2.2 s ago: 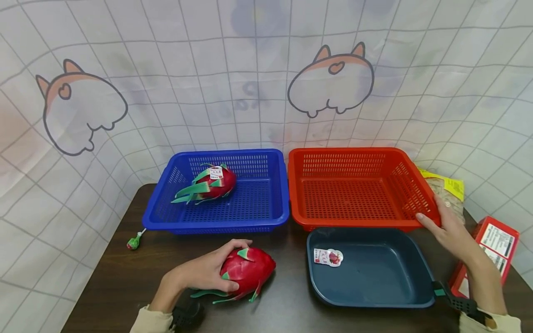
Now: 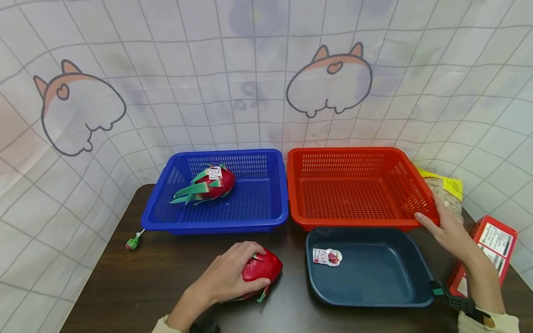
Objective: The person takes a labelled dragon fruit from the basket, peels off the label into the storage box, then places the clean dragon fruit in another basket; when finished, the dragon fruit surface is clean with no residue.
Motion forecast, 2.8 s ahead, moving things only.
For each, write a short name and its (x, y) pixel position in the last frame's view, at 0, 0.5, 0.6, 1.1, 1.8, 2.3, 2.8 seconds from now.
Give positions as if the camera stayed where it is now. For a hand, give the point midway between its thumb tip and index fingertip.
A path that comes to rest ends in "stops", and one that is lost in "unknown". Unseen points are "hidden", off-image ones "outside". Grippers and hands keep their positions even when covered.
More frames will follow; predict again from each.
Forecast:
red dragon fruit: (257, 270) (259, 266) (259, 266) (257, 271) (265, 262) (309, 211) (367, 169)
left hand: (267, 265) (267, 259) (266, 259) (265, 262) (271, 254) (322, 215) (374, 171)

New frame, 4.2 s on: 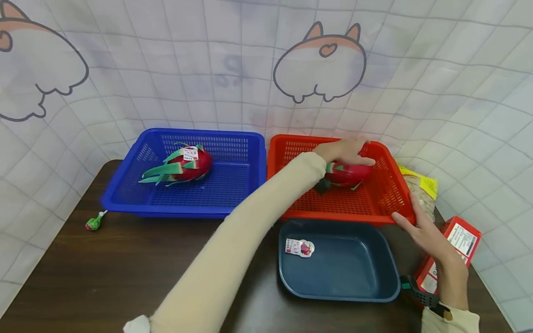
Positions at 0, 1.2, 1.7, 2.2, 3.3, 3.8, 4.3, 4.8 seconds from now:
left hand: (366, 155) (300, 253) (271, 265) unknown
right hand: (395, 201) (402, 192) (336, 211) (308, 208) (238, 185) (204, 164) (178, 150) (175, 141)

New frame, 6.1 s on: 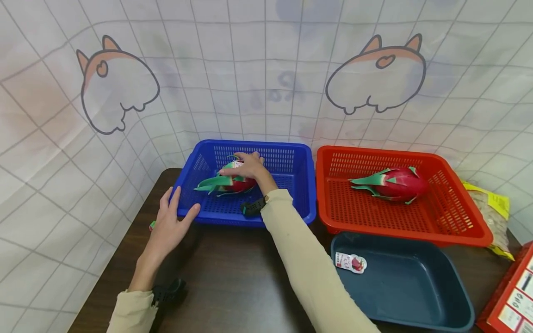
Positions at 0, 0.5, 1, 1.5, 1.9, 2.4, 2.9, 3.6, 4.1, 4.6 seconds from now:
red dragon fruit: (236, 179) (237, 179) (239, 179) (237, 163) (239, 168) (254, 220) (281, 297) (281, 291) (279, 284) (277, 284)
white printed fruit label: (237, 165) (240, 164) (241, 165) (241, 147) (245, 153) (264, 201) (286, 275) (290, 271) (290, 266) (289, 267)
right hand: (230, 163) (232, 164) (233, 163) (232, 146) (233, 149) (243, 200) (262, 273) (273, 266) (276, 256) (275, 254)

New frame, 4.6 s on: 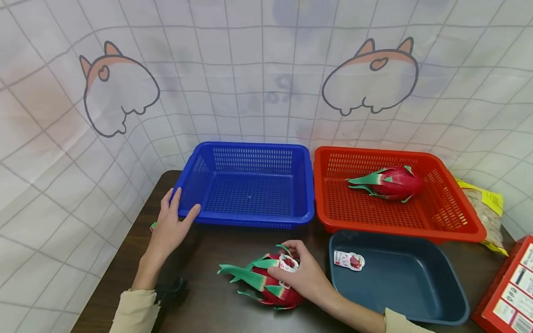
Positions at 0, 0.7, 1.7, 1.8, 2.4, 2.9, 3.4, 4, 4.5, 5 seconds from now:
right hand: (274, 252) (271, 255) (272, 255) (272, 257) (269, 265) stops

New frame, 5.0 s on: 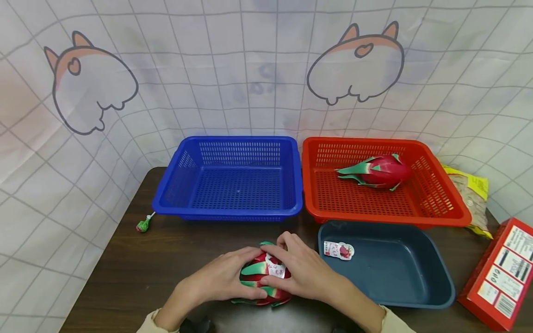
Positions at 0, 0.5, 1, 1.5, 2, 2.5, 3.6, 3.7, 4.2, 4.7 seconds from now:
red dragon fruit: (266, 278) (267, 279) (268, 279) (269, 279) (267, 278) (270, 279) (276, 282) stops
white printed fruit label: (275, 266) (276, 265) (276, 273) (275, 273) (275, 272) (278, 272) (316, 241) (333, 246) (376, 262) (375, 265)
right hand: (261, 261) (265, 263) (273, 253) (271, 251) (273, 250) (273, 250) (319, 231) (338, 235) (376, 250) (372, 262)

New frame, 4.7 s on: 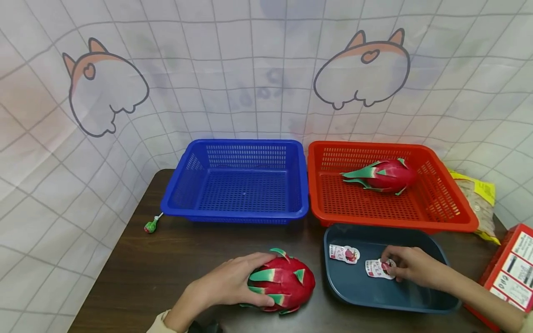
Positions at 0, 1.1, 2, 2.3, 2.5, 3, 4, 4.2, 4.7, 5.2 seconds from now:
red dragon fruit: (281, 283) (281, 284) (281, 283) (281, 284) (281, 284) (282, 284) (291, 251) (308, 241) (376, 190) (384, 194)
left hand: (275, 273) (275, 272) (274, 273) (273, 273) (273, 273) (275, 274) (277, 248) (293, 239) (366, 187) (377, 188)
right hand: (378, 265) (381, 256) (432, 205) (443, 205) (452, 204) (446, 206) stops

